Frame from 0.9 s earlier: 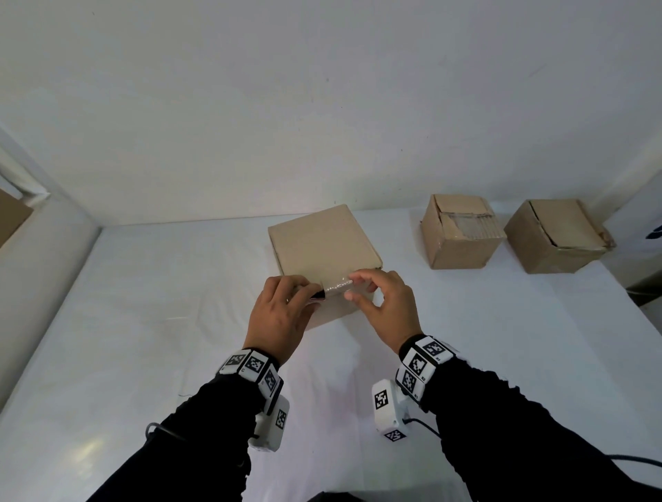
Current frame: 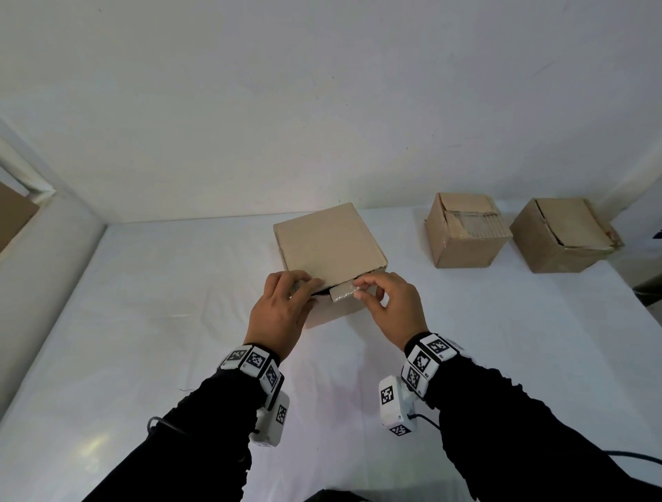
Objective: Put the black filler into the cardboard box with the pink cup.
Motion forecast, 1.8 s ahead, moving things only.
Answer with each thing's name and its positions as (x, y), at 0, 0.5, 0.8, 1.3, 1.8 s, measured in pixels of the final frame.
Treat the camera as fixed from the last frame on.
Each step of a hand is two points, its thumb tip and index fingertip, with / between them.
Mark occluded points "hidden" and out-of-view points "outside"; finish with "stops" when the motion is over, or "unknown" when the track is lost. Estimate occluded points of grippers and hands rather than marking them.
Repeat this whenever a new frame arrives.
large cardboard box with flat lid: (330, 258) (328, 256) (334, 248) (338, 237) (346, 228)
left hand: (311, 299)/(318, 281) (332, 302)/(317, 282) (325, 285)/(321, 271) (327, 259)/(322, 250) (325, 257)/(330, 242)
right hand: (358, 292)/(356, 284) (354, 283)/(356, 267) (342, 280)/(360, 267) (340, 263)/(361, 253) (356, 251)/(373, 237)

